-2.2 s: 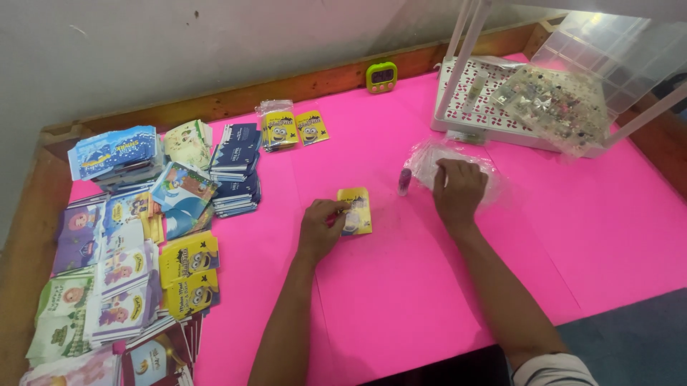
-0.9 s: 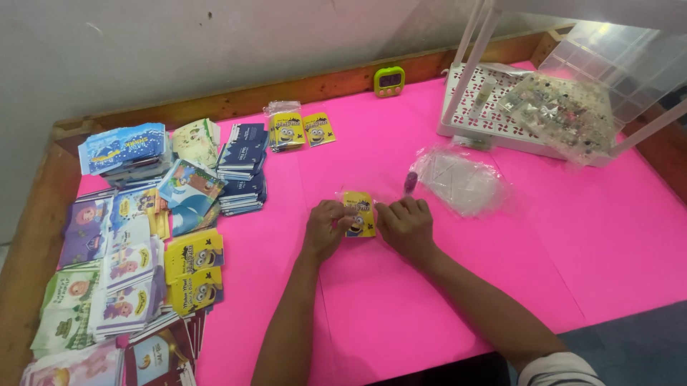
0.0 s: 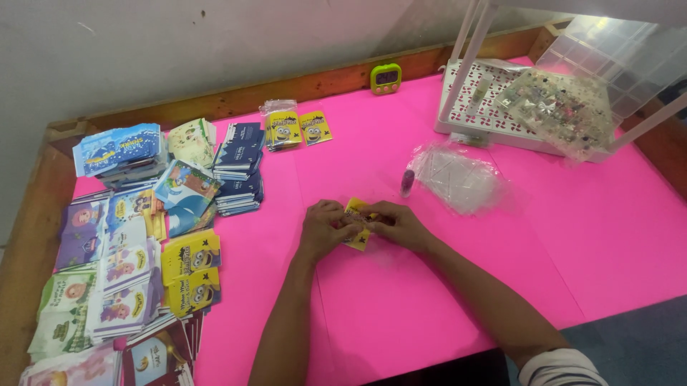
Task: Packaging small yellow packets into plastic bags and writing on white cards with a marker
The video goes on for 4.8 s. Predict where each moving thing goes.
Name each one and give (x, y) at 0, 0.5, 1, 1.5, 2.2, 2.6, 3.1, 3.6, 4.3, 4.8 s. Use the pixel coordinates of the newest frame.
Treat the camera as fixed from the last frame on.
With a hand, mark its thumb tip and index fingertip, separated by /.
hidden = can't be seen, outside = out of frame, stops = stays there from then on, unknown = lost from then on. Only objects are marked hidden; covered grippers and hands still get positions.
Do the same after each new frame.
yellow Minion envelope: (357, 224) (358, 221) (346, 198) (346, 199) (351, 208) (353, 212) (360, 215) (367, 226) stops
clear plastic sleeve: (372, 238) (372, 244) (374, 244) (374, 246) (377, 246) (375, 246) (375, 239) (374, 233) (369, 226) (369, 223)
left hand: (357, 226)/(348, 226) (356, 218)/(348, 225) (338, 209)/(344, 202) (341, 211)/(324, 180) (344, 214)/(337, 189) (344, 215)/(341, 193) (345, 212)/(342, 198) (348, 212)/(352, 210) (353, 216)/(347, 203) (352, 211)/(350, 208)
right hand: (367, 226)/(361, 209) (369, 223)/(363, 217) (368, 224)/(367, 221) (368, 224)/(369, 222) (370, 221)/(369, 216) (368, 222)/(368, 215) (367, 234)/(370, 190) stops

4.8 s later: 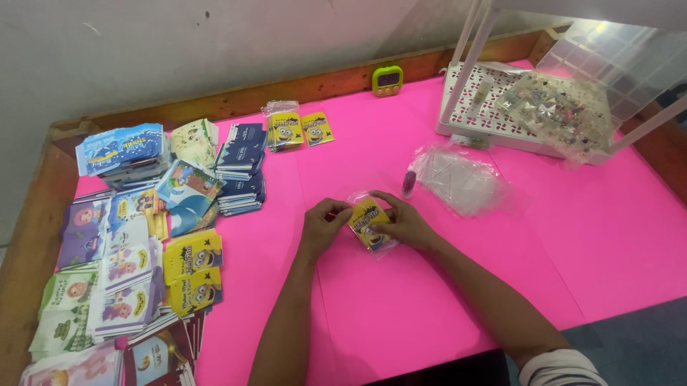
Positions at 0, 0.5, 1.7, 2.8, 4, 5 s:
yellow Minion envelope: (370, 224) (376, 232) (370, 210) (338, 148) (320, 126) (319, 128)
clear plastic sleeve: (370, 223) (371, 227) (369, 203) (337, 144) (319, 122) (318, 125)
left hand: (353, 211)/(351, 208) (358, 220)/(357, 215) (355, 223)/(349, 191) (325, 155)/(329, 152) (327, 146)/(328, 144) (231, 249)/(218, 235)
right hand: (370, 232)/(368, 194) (372, 230)/(371, 192) (375, 211)/(372, 210) (376, 215)/(372, 200) (377, 216)/(372, 206) (368, 228)/(362, 219)

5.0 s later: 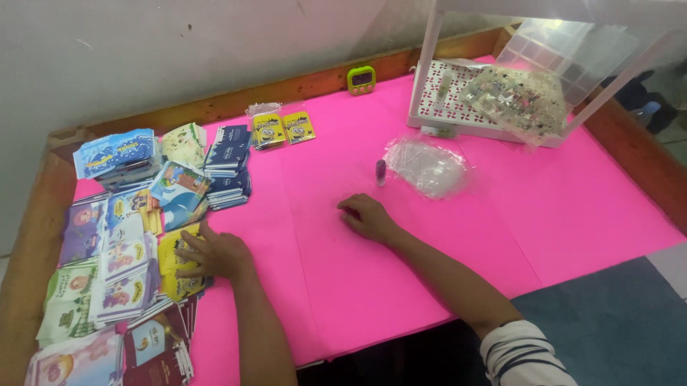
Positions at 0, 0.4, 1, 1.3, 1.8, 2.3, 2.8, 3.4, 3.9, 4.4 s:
yellow Minion envelope with white inside: (181, 261) (181, 259) (331, 206) (339, 205) (338, 225) (334, 228) (340, 228) (343, 237) stops
purple glue stick: (381, 173) (381, 173) (381, 173) (381, 173) (381, 173) (381, 173) (383, 170) (351, 203) stops
left hand: (218, 240)/(205, 227) (206, 231)/(210, 225) (306, 212)/(293, 201) (317, 215)/(293, 190) (318, 216)/(316, 197) (319, 216)/(323, 209) (326, 215)/(323, 200) (342, 231)/(321, 190) stops
right hand: (343, 215)/(338, 207) (341, 217)/(337, 209) (345, 213)/(344, 201) (351, 204)/(349, 185) (357, 203)/(352, 191) (351, 199)/(351, 184) (376, 180)/(393, 155) (352, 207)/(356, 186) (347, 213)/(354, 194) (344, 213)/(343, 195)

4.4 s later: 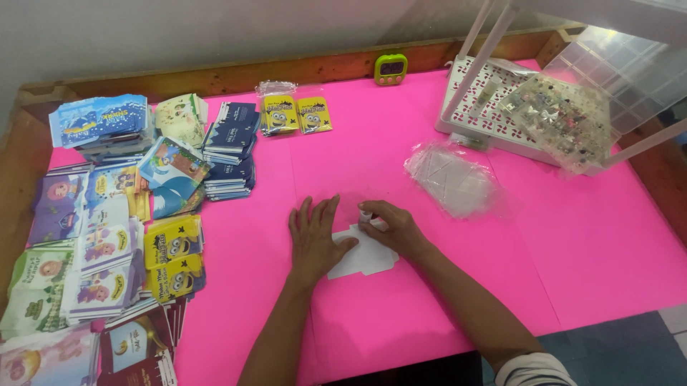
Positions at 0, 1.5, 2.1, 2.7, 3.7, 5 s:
yellow Minion envelope with white inside: (355, 251) (353, 238) (353, 239) (354, 238) (361, 236) (355, 237)
purple glue stick: (365, 218) (377, 202) (394, 216) (408, 211) (408, 180) (404, 183)
left hand: (354, 242)/(338, 196) (347, 232)/(332, 204) (345, 231)/(337, 214) (345, 231)/(338, 212) (344, 229)/(350, 220) (356, 229)/(365, 217)
right hand: (359, 224)/(362, 206) (373, 207)/(375, 194) (386, 220)/(383, 213) (404, 214)/(406, 202) (403, 186)/(409, 169) (394, 211)/(389, 204)

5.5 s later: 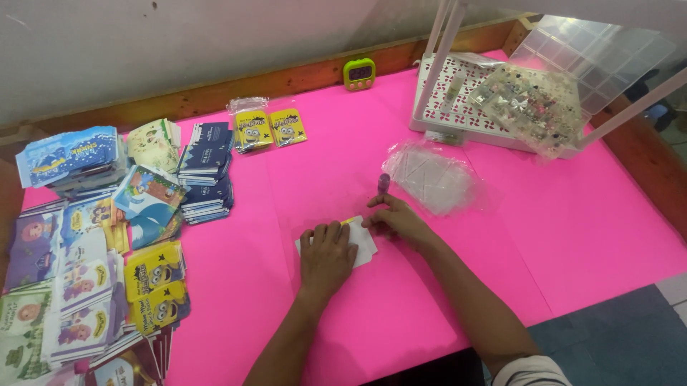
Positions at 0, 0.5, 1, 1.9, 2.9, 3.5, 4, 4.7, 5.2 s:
left hand: (353, 246)/(346, 228) (348, 241)/(347, 225) (347, 239)/(348, 226) (342, 239)/(343, 231) (332, 237)/(331, 230) (322, 236)/(307, 235) (316, 227)/(301, 238) (326, 237)/(309, 235) (325, 243)/(326, 226)
right hand: (373, 217)/(369, 207) (367, 227)/(362, 212) (359, 221)/(353, 218) (365, 254)/(352, 228) (363, 253)/(348, 227) (356, 256)/(343, 227) (352, 260)/(339, 229) (349, 261)/(336, 230) (368, 228)/(347, 203)

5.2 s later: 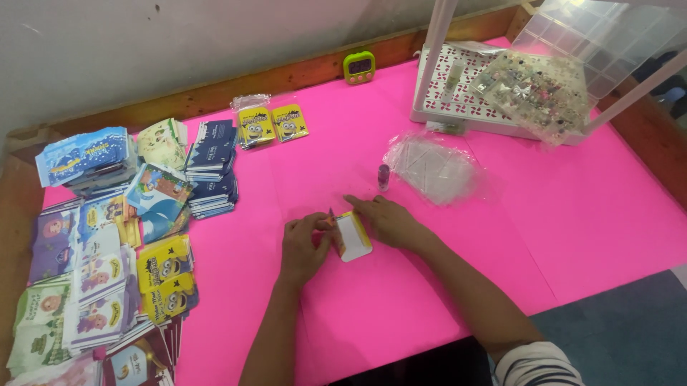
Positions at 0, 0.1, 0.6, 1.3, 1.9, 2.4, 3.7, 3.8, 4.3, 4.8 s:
yellow Minion envelope with white inside: (348, 236) (351, 235) (356, 237) (355, 238) (352, 231) (340, 224) (339, 223) (338, 223) (341, 240) (342, 235)
clear plastic sleeve: hidden hidden hidden hidden hidden hidden (354, 208) (346, 221) (360, 241) (366, 245)
left hand: (327, 235)/(327, 218) (334, 238)/(337, 228) (349, 241)/(349, 237) (345, 236)/(336, 217) (335, 231)/(331, 233) (329, 232)/(319, 209) (335, 230)/(335, 228) (330, 231)/(333, 230) (340, 238)/(335, 241) (342, 237)/(340, 234)
right hand: (369, 219)/(347, 195) (367, 222)/(350, 190) (354, 225)/(352, 211) (355, 225)/(347, 208) (359, 223)/(356, 212) (384, 195)/(378, 194) (373, 210)/(378, 211) (362, 220)/(366, 221) (357, 224)/(355, 211) (360, 238)/(351, 234)

